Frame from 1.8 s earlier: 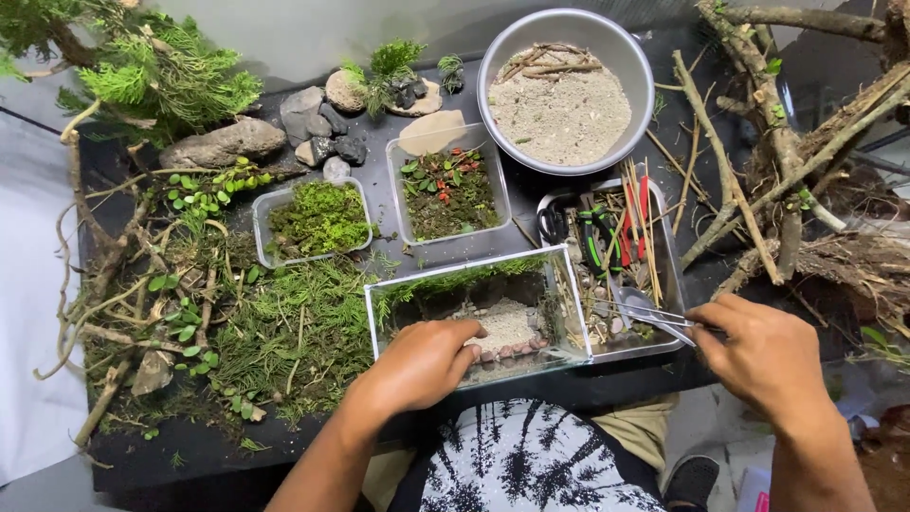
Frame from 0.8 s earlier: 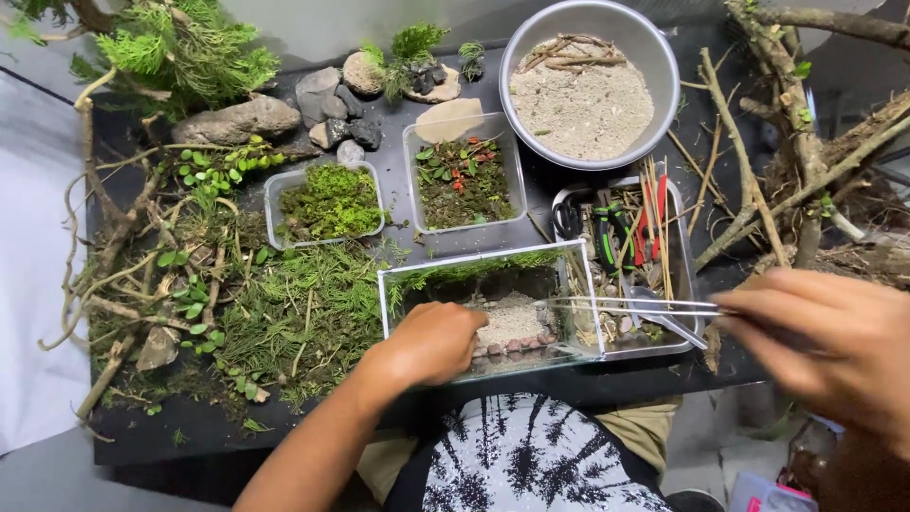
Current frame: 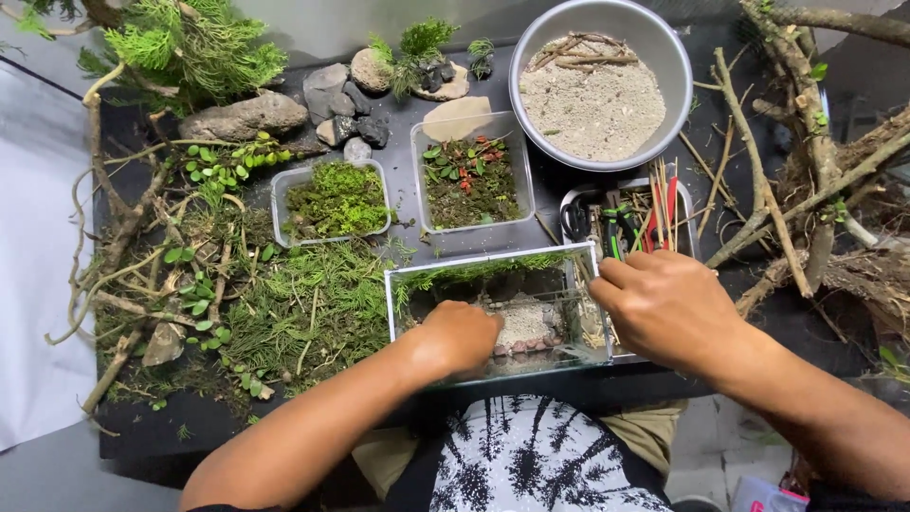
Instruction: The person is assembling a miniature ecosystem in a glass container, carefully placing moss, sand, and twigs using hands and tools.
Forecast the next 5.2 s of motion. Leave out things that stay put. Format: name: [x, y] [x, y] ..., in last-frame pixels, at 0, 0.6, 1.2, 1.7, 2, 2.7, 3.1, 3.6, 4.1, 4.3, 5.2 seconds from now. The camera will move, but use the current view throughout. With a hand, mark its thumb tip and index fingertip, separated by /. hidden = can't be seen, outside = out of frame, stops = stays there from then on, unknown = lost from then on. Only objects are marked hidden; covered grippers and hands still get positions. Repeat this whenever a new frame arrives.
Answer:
long metal tweezers: [580, 294] [577, 294] [605, 287] [690, 267] [746, 276] [690, 300] [683, 301] [676, 291] [675, 288] [684, 288] [595, 291]
left hand: [480, 352]/[484, 336] [486, 348]/[485, 336] [466, 332]/[503, 315] [469, 335]/[510, 309] [466, 338]/[503, 316] [466, 337]/[494, 336] [474, 337]/[499, 334] [476, 339]/[500, 333] [480, 338]/[497, 336] [479, 338]/[497, 336] [464, 335]/[486, 338]
right hand: [618, 290]/[613, 302] [619, 293]/[608, 296] [657, 289]/[655, 284] [748, 286]/[756, 276] [798, 301]/[803, 287] [725, 316]/[724, 305] [708, 311]/[707, 299] [709, 299]/[706, 288] [706, 294]/[704, 282] [730, 293]/[727, 286] [654, 297]/[636, 293]

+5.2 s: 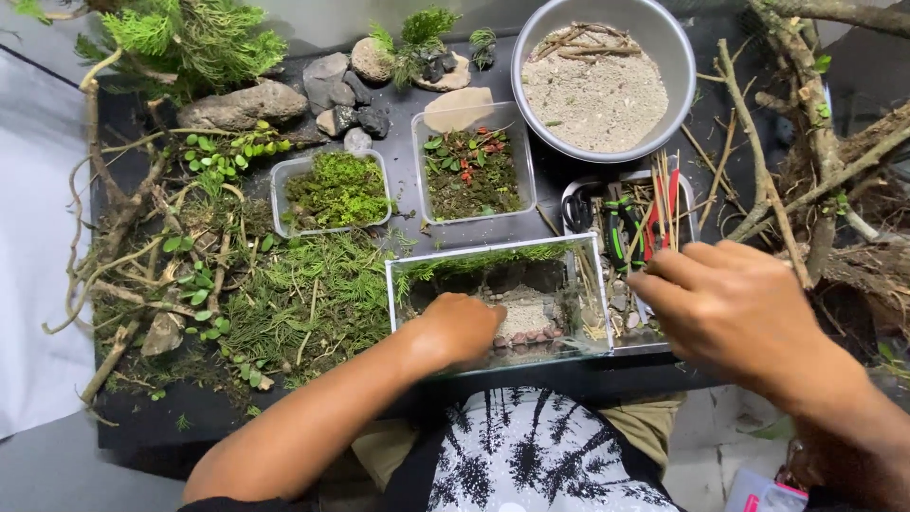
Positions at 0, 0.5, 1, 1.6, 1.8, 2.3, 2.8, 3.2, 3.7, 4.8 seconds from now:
long metal tweezers: [597, 282] [574, 288] [571, 286] [573, 287] [573, 287] [572, 288] [596, 273] [761, 235] [687, 306] [696, 291]
left hand: [465, 327]/[486, 330] [492, 337]/[504, 322] [489, 337]/[506, 319] [488, 341]/[509, 314] [486, 338]/[508, 312] [486, 337]/[508, 313] [477, 324]/[509, 305] [466, 327]/[482, 339] [485, 334]/[492, 338] [461, 317]/[476, 327]
right hand: [657, 287]/[639, 283] [616, 282]/[607, 284] [613, 279]/[603, 282] [618, 279]/[608, 283] [615, 279]/[606, 284] [614, 275]/[607, 282] [654, 275]/[645, 277] [828, 260]/[828, 236] [719, 315]/[713, 299] [742, 299]/[740, 290]

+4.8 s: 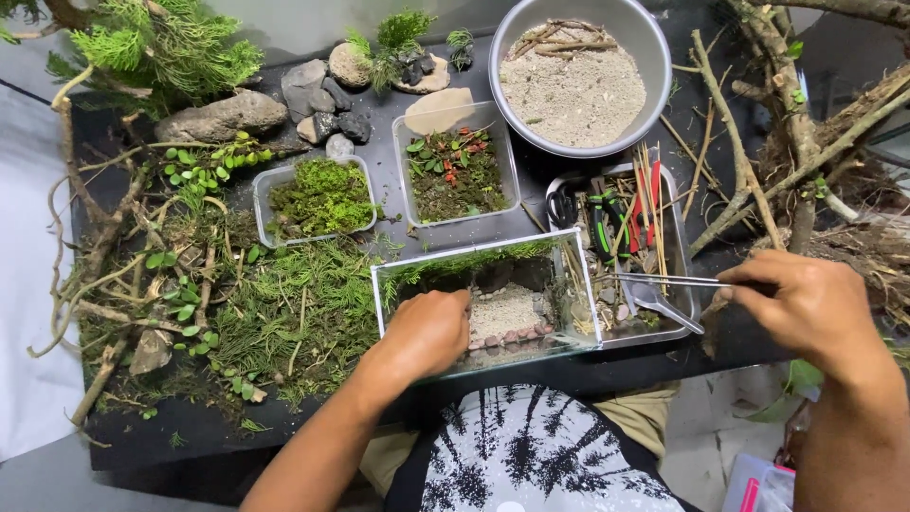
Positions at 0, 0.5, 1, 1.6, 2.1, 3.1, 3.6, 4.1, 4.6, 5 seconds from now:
long metal tweezers: [682, 280] [743, 251] [587, 274] [563, 283] [563, 283] [599, 266] [719, 261] [662, 289] [665, 279] [660, 290]
small gray pebble: [603, 283] [622, 254] hidden hidden hidden hidden hidden hidden hidden hidden
left hand: [449, 318]/[465, 328] [443, 326]/[470, 331] [462, 331]/[476, 331] [488, 340]/[484, 325] [487, 333]/[495, 318] [473, 329]/[491, 325] [481, 329]/[474, 342] stops
right hand: [727, 286]/[725, 278] [821, 270]/[816, 251] [650, 274]/[632, 281] [603, 276]/[597, 280] [609, 280]/[595, 275] [637, 272]/[629, 260] [750, 277]/[754, 249] [694, 297]/[694, 278] [702, 283]/[702, 270] [692, 295]/[691, 276]

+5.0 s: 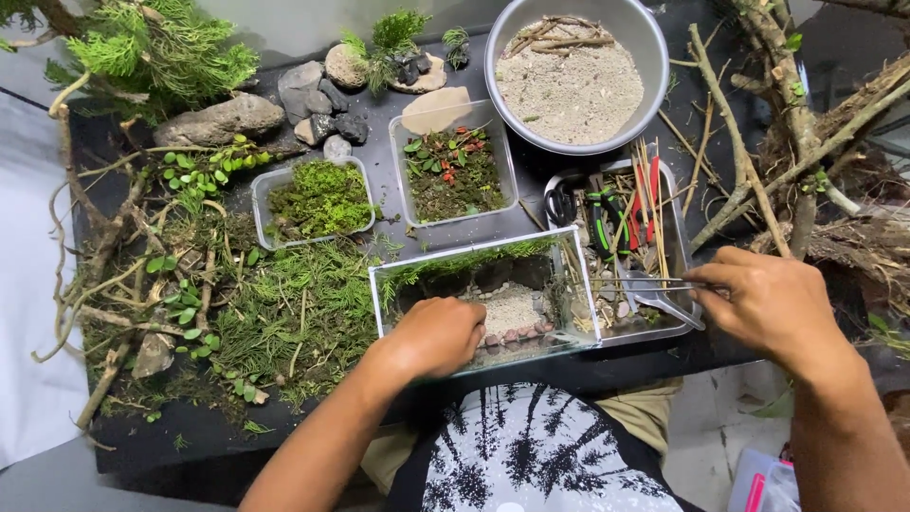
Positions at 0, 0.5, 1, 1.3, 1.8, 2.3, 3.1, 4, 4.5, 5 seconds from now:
long metal tweezers: [660, 284] [655, 280] [722, 256] [689, 278] [638, 286] [637, 277] [576, 276] [566, 277] stops
small pale pebble: hidden hidden [608, 255] [572, 288] [529, 301] [527, 290] hidden hidden hidden hidden
left hand: [477, 326]/[474, 342] [477, 327]/[472, 342] [480, 326]/[477, 340] [531, 308]/[548, 275] [523, 294]/[538, 274] [505, 291]/[518, 279] [456, 318]/[505, 296] [458, 316]/[504, 296] [474, 332]/[498, 305] [488, 348]/[496, 310]
right hand: [692, 289]/[690, 271] [689, 284]/[683, 269] [773, 265]/[769, 250] [762, 285]/[751, 263] [704, 293]/[695, 270] [702, 283]/[696, 262] [620, 271]/[610, 272] [609, 270]/[599, 269] [608, 276]/[599, 278] [604, 276]/[597, 279]

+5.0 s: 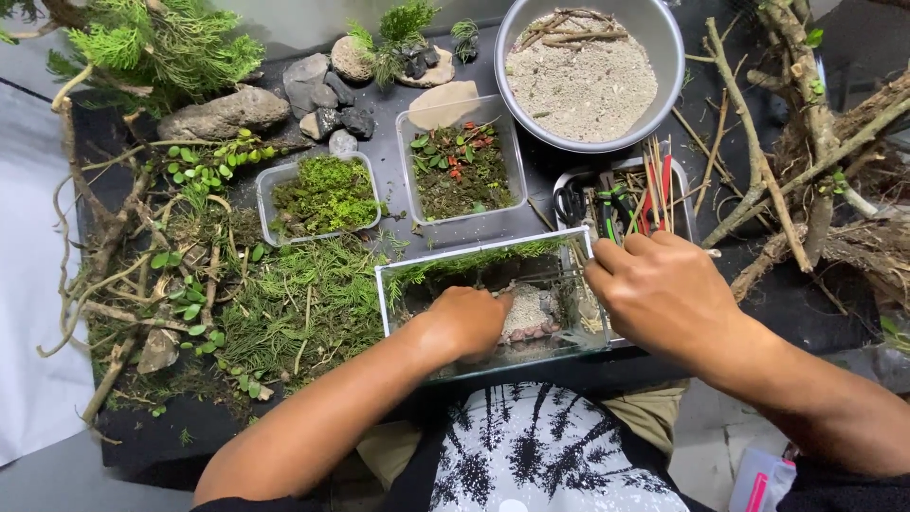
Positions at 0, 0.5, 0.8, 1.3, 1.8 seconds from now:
long metal tweezers: [574, 282] [584, 278] [655, 265] [743, 263] [681, 284]
left hand: [494, 347]/[502, 308] [475, 335]/[475, 342] [447, 336]/[456, 350] [494, 338]/[468, 349] [502, 338]/[483, 350]
right hand: [615, 277]/[607, 280] [632, 275]/[620, 277] [712, 277]/[710, 256] [783, 284]/[785, 266] [707, 294]/[708, 282]

